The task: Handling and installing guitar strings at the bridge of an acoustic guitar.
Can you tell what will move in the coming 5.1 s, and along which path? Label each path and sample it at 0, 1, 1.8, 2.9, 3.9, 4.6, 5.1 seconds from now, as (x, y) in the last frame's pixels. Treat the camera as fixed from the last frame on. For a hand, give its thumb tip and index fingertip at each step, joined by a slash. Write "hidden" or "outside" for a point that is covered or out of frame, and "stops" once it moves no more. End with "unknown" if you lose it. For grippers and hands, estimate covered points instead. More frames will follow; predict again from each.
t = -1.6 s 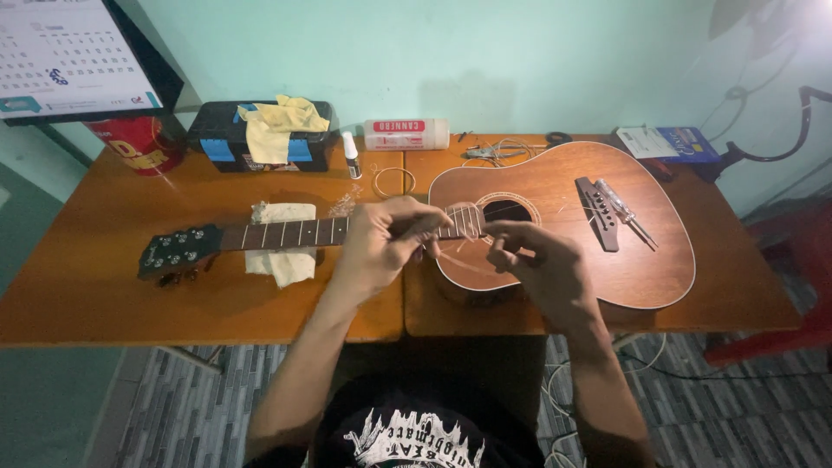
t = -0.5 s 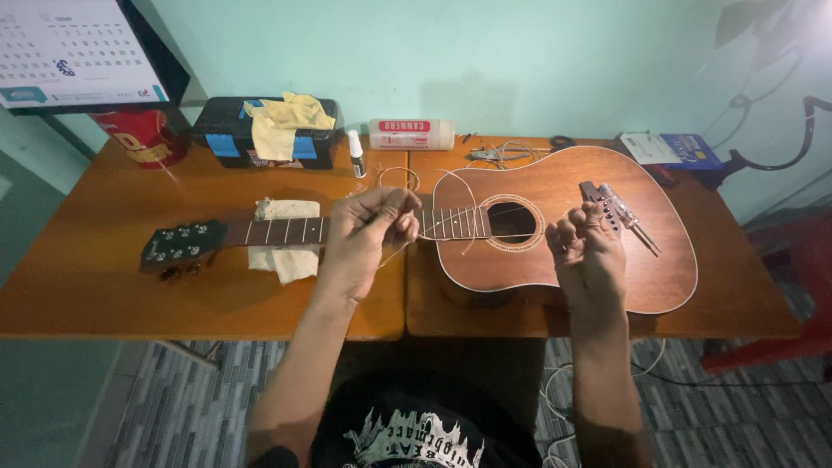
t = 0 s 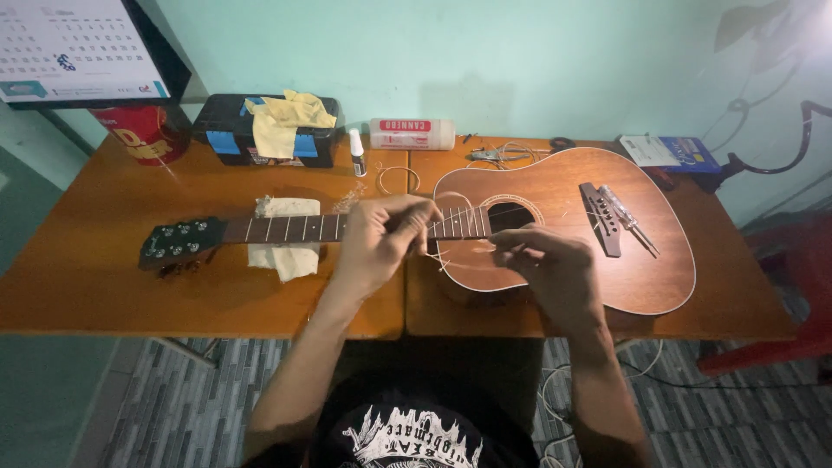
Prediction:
coiled bronze guitar string: (450, 224) (444, 213) (472, 244) (443, 213) (474, 227) (460, 200) (464, 206)
left hand: (430, 205)/(437, 225) (405, 202)/(418, 207) (466, 239)/(470, 248) (407, 197)/(424, 212) (459, 246)/(461, 228) (427, 210)/(438, 206) (435, 211)/(441, 209)
right hand: (493, 254)/(491, 236) (577, 207)/(567, 206) (481, 256)/(477, 228) (570, 230)/(567, 224) (507, 238)/(501, 201) (564, 216)/(560, 213) (543, 227)/(552, 196)

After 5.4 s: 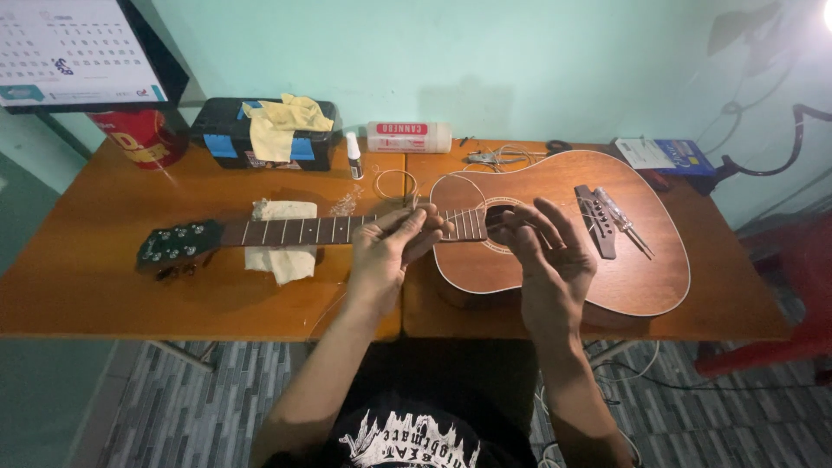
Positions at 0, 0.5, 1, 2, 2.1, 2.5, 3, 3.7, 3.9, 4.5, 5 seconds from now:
coiled bronze guitar string: (458, 205) (464, 217) (475, 232) (480, 228) (478, 228) (473, 232) (467, 238) (470, 238) (465, 239) stops
left hand: (426, 210)/(434, 207) (443, 225)/(445, 213) (449, 236)/(459, 232) (458, 242)/(460, 236) (455, 237)/(457, 234) (442, 224)/(456, 229) (431, 230)/(444, 219) (443, 236)/(446, 223) (437, 218)/(440, 215) (438, 219)/(446, 229) (444, 225)/(451, 233)
right hand: (523, 227)/(539, 202) (502, 224)/(486, 220) (488, 234)/(504, 217) (524, 219)/(529, 208) (509, 227)/(529, 207) (511, 228)/(525, 203) (478, 250)/(490, 248) (502, 242)/(512, 222) (493, 247)/(499, 229) (497, 244)/(498, 228) (508, 258)/(488, 225)

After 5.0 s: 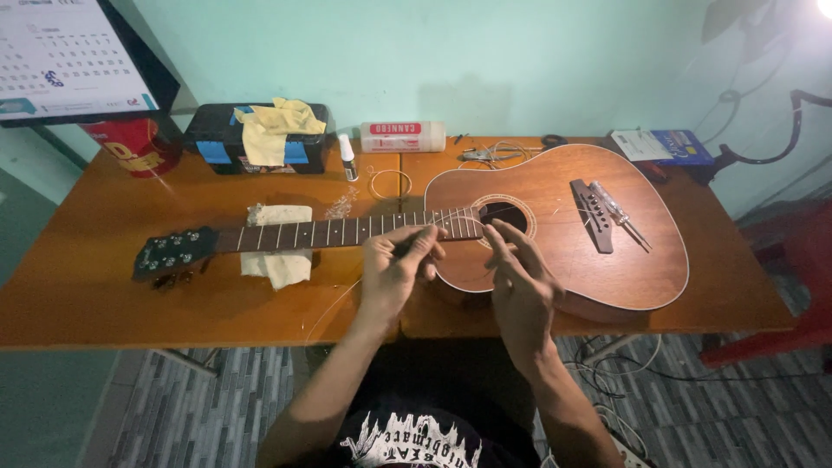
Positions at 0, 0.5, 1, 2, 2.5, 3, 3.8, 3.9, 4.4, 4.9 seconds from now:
coiled bronze guitar string: (459, 247) (461, 266) (467, 272) (386, 173) (388, 178) stops
clear-handled metal pin puller: (618, 214) (618, 214) (618, 214) (618, 214) (618, 214) (618, 214) (618, 214) (618, 214) (611, 206) (661, 186)
long thin guitar string: hidden hidden (428, 225) (428, 225) (428, 225) (428, 225) (534, 209) (521, 205) (513, 205) (511, 206)
left hand: (438, 228)/(446, 235) (445, 235)/(447, 239) (471, 277)/(475, 264) (371, 169)/(370, 173) (379, 165)/(368, 171) (564, 209)/(569, 199) (534, 209)/(531, 214) (522, 205)/(521, 211) (512, 208)/(512, 217) (511, 210)/(511, 219)
right hand: (505, 258)/(483, 226) (495, 231)/(484, 226) (503, 222)/(501, 219) (504, 274)/(495, 270) (517, 296)/(507, 290) (550, 283)/(545, 277) (623, 256)/(621, 251) (632, 245)/(633, 238) (622, 223)/(629, 217) (624, 194)/(651, 183)

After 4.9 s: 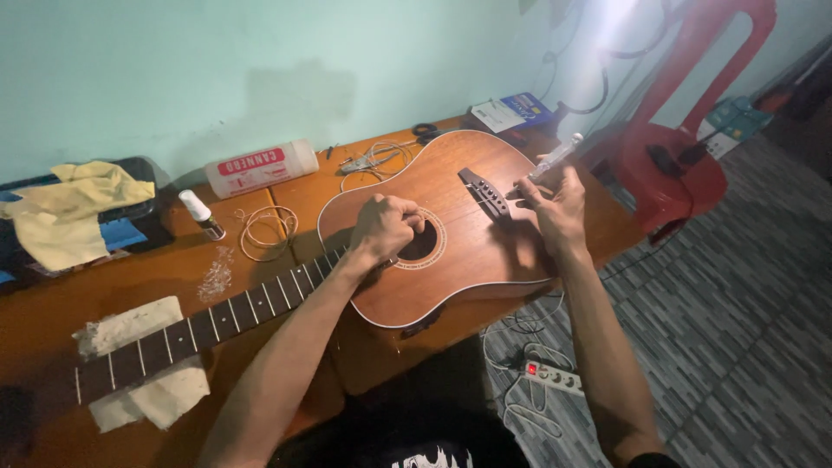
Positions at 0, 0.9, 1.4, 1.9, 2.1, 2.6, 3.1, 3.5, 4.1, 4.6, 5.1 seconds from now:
clear-handled metal pin puller: (547, 164) (545, 171) (531, 170) (509, 173) (493, 176) (467, 192) (450, 209) (450, 207) (510, 175) (493, 179) (493, 179)
right hand: (519, 179)/(536, 161) (515, 176)/(537, 163) (509, 181)/(529, 164) (495, 183)/(508, 175) (489, 188)/(494, 171) (487, 203)/(471, 180) (464, 202)/(460, 201) (470, 205)/(468, 199) (521, 193)/(518, 180) (510, 194)/(508, 183) (497, 194)/(494, 187)

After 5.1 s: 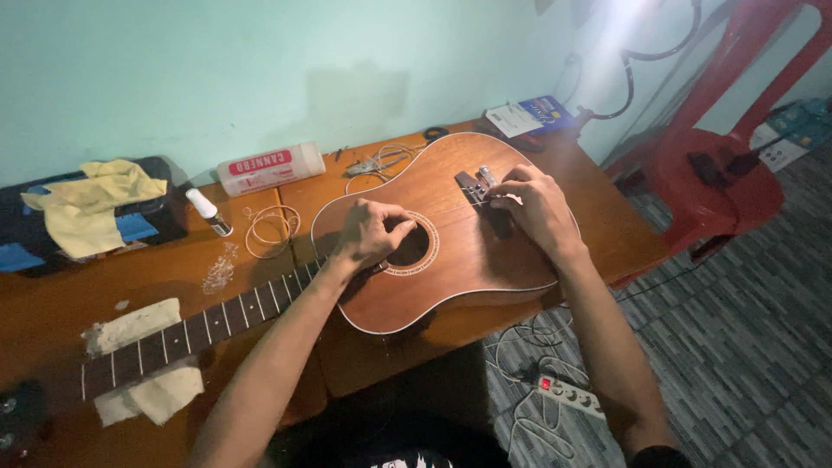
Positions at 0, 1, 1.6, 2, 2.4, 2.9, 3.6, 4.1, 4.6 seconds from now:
long thin guitar string: (413, 221) (416, 215) (418, 211) (365, 236) (309, 228) (320, 229) (301, 252) (292, 278) (319, 264)
small black bridge pin: (486, 199) (482, 196) (479, 177) (423, 170) (368, 149) hidden hidden hidden hidden
left hand: (411, 222)/(415, 223) (411, 215)/(417, 219) (414, 214)/(413, 222) (359, 236)/(366, 242) (289, 242)/(302, 242) (272, 245)/(282, 244) (299, 248)/(307, 252) (302, 296)/(295, 286) (185, 434)/(203, 441)
right hand: (495, 204)/(491, 197) (490, 197)/(489, 190) (487, 177)/(486, 176) (425, 170)/(427, 160) (371, 156)/(370, 145) (358, 159)/(355, 154) (311, 238)/(312, 222) (337, 222)/(362, 221) (514, 115)/(466, 130)

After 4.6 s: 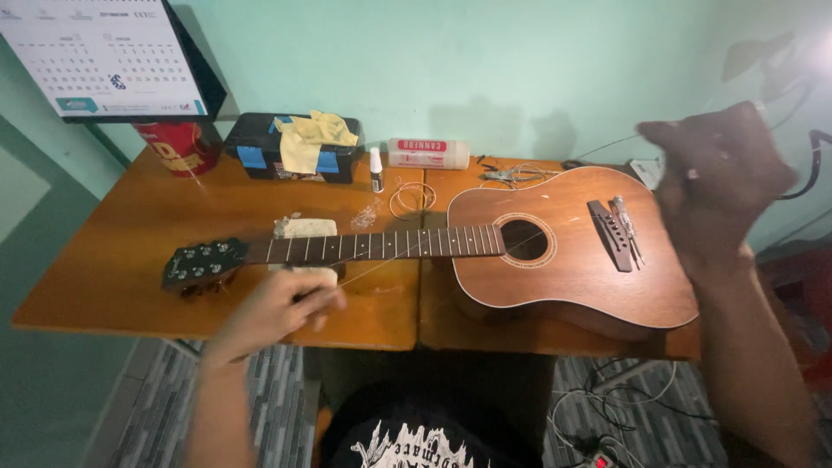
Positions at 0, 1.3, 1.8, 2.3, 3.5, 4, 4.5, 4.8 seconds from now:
long thin guitar string: (481, 204) (336, 261) (319, 268) (342, 227) (287, 146) (319, 156) (309, 145) (295, 99)
right hand: (691, 129)/(643, 131) (532, 209)/(522, 213) (498, 233)/(499, 234) (534, 199)/(523, 203) (323, 308)/(316, 294) (363, 232)/(364, 226) (379, 247)/(384, 253) (382, 241)/(387, 254)

